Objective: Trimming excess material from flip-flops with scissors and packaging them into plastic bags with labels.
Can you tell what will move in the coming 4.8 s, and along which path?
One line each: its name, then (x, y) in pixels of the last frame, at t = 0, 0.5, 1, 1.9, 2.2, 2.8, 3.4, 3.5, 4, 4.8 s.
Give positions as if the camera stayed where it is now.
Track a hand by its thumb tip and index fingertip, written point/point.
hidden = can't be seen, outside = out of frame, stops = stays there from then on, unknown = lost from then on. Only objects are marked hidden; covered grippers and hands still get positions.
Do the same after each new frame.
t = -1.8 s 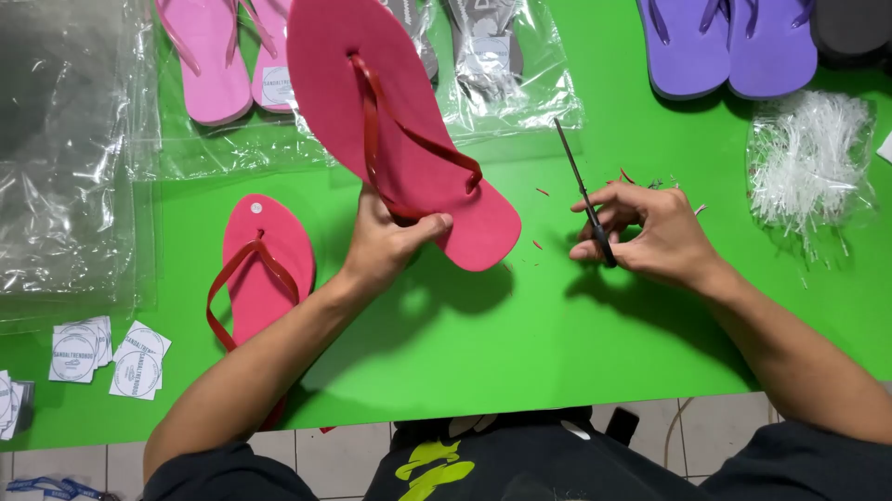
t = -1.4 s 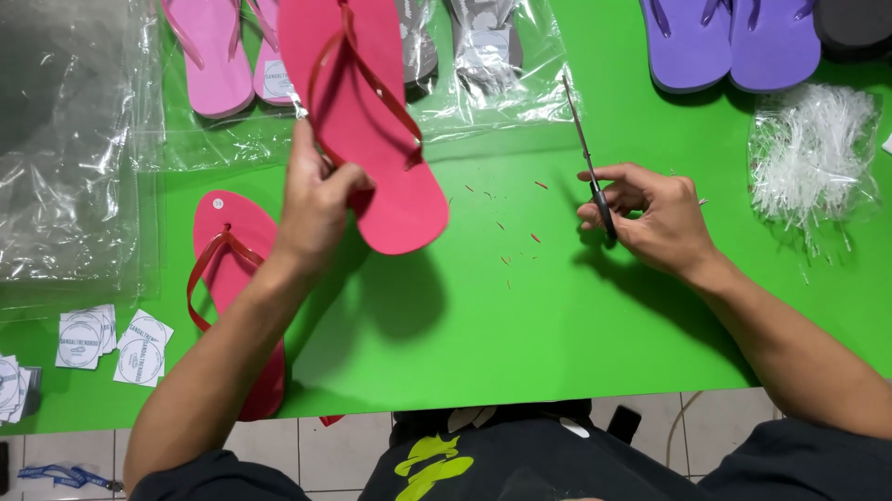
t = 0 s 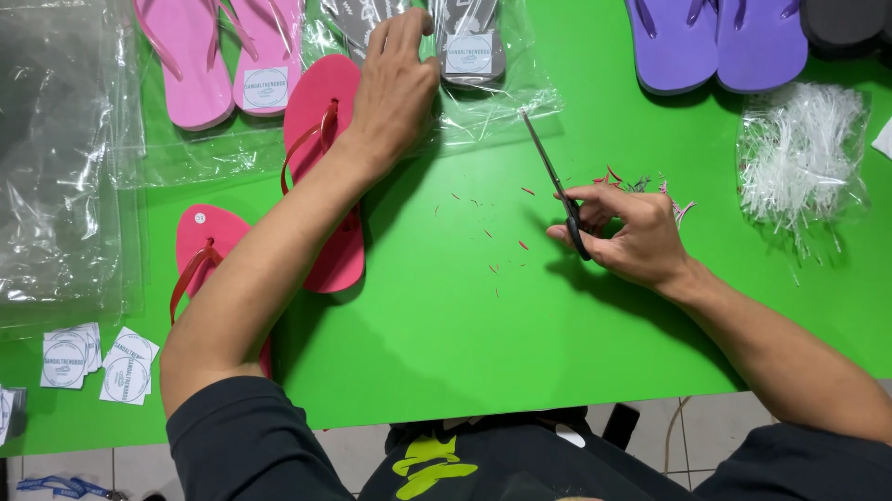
black-handled scissors: (564, 199) (561, 200) (583, 185) (577, 190) (575, 192) (573, 200) (557, 210) (536, 223) (425, 203) (392, 213)
left hand: (405, 74)/(411, 93) (418, 61)/(424, 67) (497, 146)/(488, 133) (459, 105)/(475, 97) (447, 205)/(476, 193) (533, 275)/(497, 188) (524, 256)/(528, 188) (557, 276)/(547, 190) (429, 212)/(442, 173) (400, 223)/(397, 175)
right hand: (554, 236)/(564, 197) (552, 235)/(561, 199) (563, 216)/(578, 182) (561, 223)/(576, 186) (567, 216)/(570, 188) (564, 225)/(568, 195) (547, 249)/(558, 209) (542, 260)/(544, 225) (540, 301)/(533, 281) (506, 392)/(468, 321)

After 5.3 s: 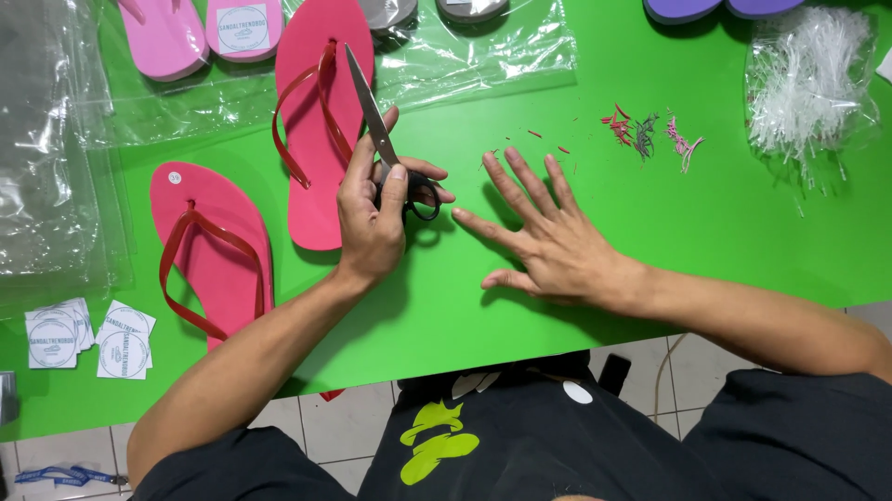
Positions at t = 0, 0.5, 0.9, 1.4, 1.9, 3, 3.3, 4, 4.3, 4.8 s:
black-handled scissors: (390, 156) (384, 153) (389, 153) (395, 155) (397, 158) (412, 159) (412, 158) (412, 155) (365, 143) (366, 143)
small red rubber trimmings: (530, 156) (558, 153) (606, 128) (611, 127) stops
left hand: (402, 166)/(392, 110) (397, 164)/(390, 111) (402, 162)/(397, 110) (406, 164)/(403, 115) (408, 168)/(406, 121) (424, 172)/(425, 126) (423, 170)/(425, 124) (422, 167)/(424, 122) (373, 154)/(374, 106) (374, 155)/(378, 109)
right hand: (479, 287)/(453, 209) (446, 243)/(436, 156) (486, 221)/(500, 126) (543, 170)/(558, 90) (526, 227)/(534, 142) (597, 217)/(612, 136) (581, 224)/(584, 149) (667, 162)/(674, 146) (621, 178)/(632, 161) (486, 270)/(459, 198)

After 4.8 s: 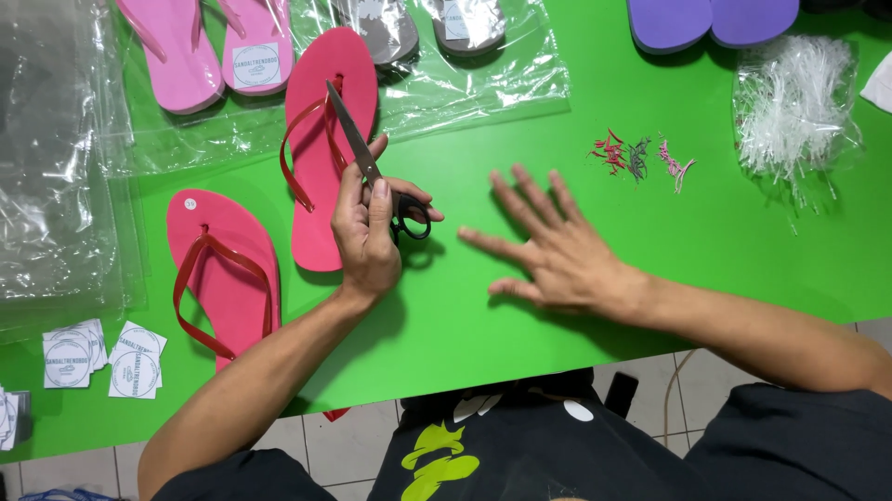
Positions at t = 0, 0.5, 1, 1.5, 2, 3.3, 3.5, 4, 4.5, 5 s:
black-handled scissors: (372, 171) (373, 171) (395, 172) (432, 189) (460, 221) (474, 215) (472, 214) (479, 232) (474, 228) (474, 226)
left hand: (380, 183)/(384, 140) (382, 181)/(386, 140) (404, 186)/(412, 147) (443, 202)/(449, 175) (478, 242)/(473, 212) (477, 231)/(474, 247) (461, 225)/(463, 238) (475, 235)/(470, 251) (470, 232)/(466, 247) (472, 233)/(469, 239)
right hand: (487, 290)/(460, 221) (465, 229)/(457, 153) (641, 146)/(643, 135) (646, 166)/(652, 151) (482, 272)/(487, 249) (499, 248)/(508, 248) (509, 242)/(517, 242) (504, 218)/(512, 207) (524, 185)/(516, 202) (633, 170)/(630, 153)

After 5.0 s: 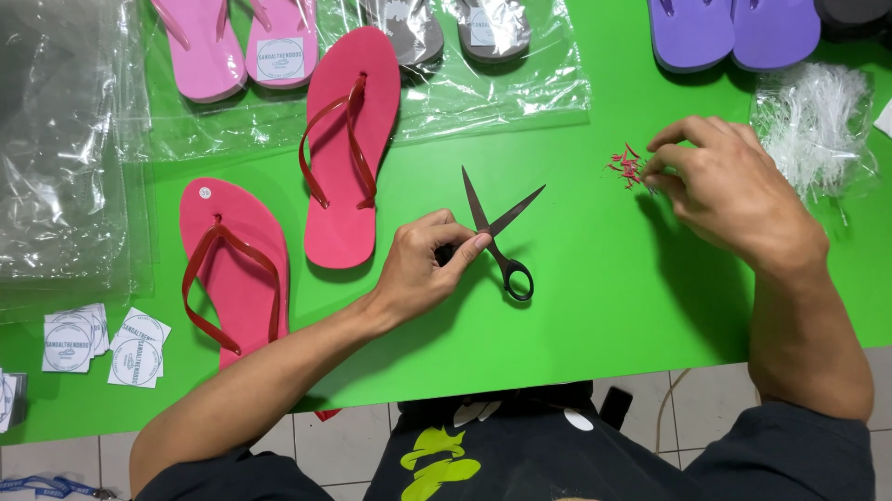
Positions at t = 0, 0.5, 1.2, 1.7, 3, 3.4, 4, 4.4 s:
red flip-flop without sticker: (348, 147) (348, 147) (348, 147) (348, 147) (348, 147) (348, 147) (301, 129) (53, 221)
black-handled scissors: (488, 234) (460, 215) (459, 219) (451, 218) (474, 227) (519, 220) (537, 225) (379, 263)
left hand: (486, 240)/(482, 246) (493, 249)/(463, 227) (481, 253)/(472, 226) (466, 244)/(462, 224) (484, 236)/(495, 228) (444, 196)/(430, 156) (285, 113)/(272, 58) outside
right hand: (648, 187)/(646, 171) (592, 199)/(595, 164) (607, 176)/(594, 175) (625, 217)/(563, 163) (494, 274)/(498, 227) (512, 259)/(512, 245) (546, 268)/(542, 244) (395, 293)/(361, 282)

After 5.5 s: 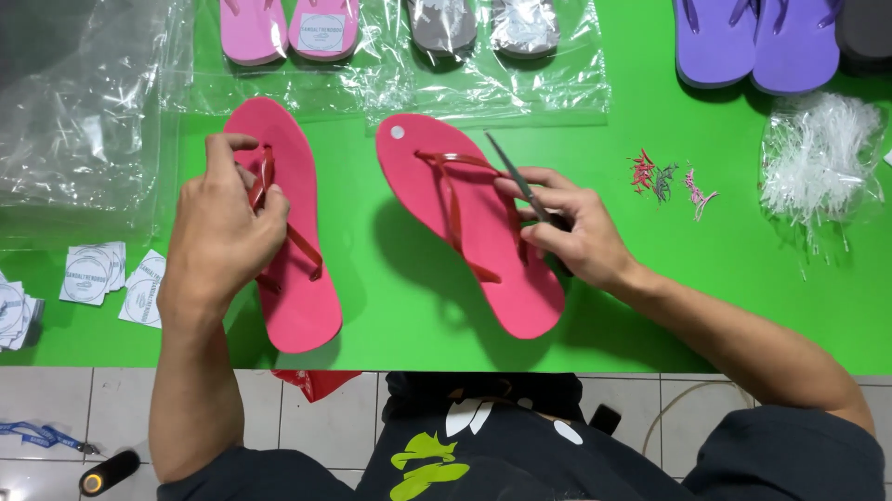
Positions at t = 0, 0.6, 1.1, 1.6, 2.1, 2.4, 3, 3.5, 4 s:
red flip-flop without sticker: (284, 225) (297, 233) (308, 242) (353, 245) (383, 267) (420, 266) (456, 250) stops
red flip-flop with size sticker: (477, 225) (570, 203) (483, 230) (432, 242) (466, 267) (504, 266) (536, 252) stops
black-handled scissors: (538, 207) (592, 194) (535, 228) (508, 252) (665, 269) (681, 269) (695, 263) (709, 270) (709, 270)
left hand: (269, 190)/(257, 153) (300, 191)/(276, 177) (339, 226)/(289, 171) (369, 227)/(318, 167) (447, 288)/(443, 200) (487, 281)/(492, 206) (468, 264)/(473, 190) (483, 242)/(483, 164) (442, 220)/(438, 202)
right hand: (530, 233)/(499, 186) (582, 229)/(560, 198) (526, 263)/(516, 203) (517, 282)/(491, 247) (661, 284)/(660, 248) (684, 285)/(683, 248) (694, 275)/(698, 244) (825, 259)/(831, 250) (852, 342)/(849, 335)

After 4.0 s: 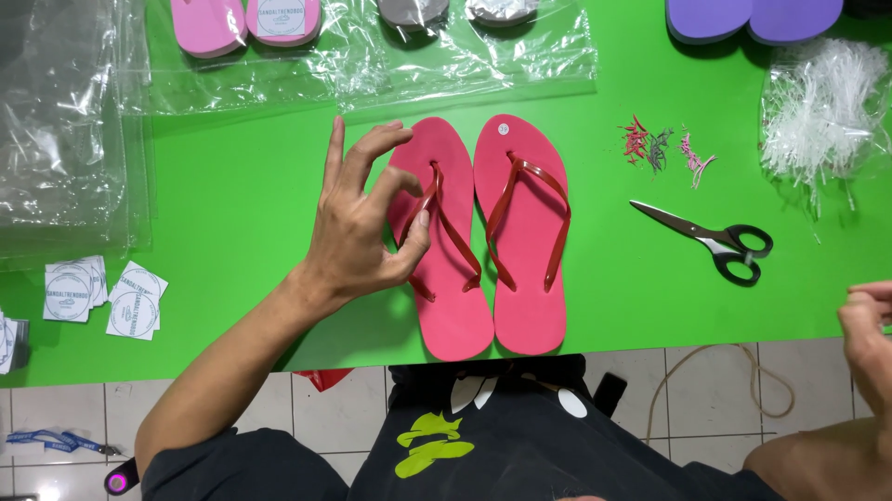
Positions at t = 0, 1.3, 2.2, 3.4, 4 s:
black-handled scissors: (708, 238) (708, 238) (706, 239) (666, 221) (634, 228)
thin white plastic tag fastener: hidden (503, 249) (507, 195) (541, 245) (517, 224)
left hand: (422, 211)/(415, 192) (501, 242)/(497, 233) (506, 204)/(520, 184) (561, 199)/(566, 188) (545, 194)/(552, 183)
right hand: (858, 302)/(855, 295) (538, 284)/(529, 277) (707, 275)/(709, 247) (649, 259)/(667, 216) (636, 250)/(651, 210)

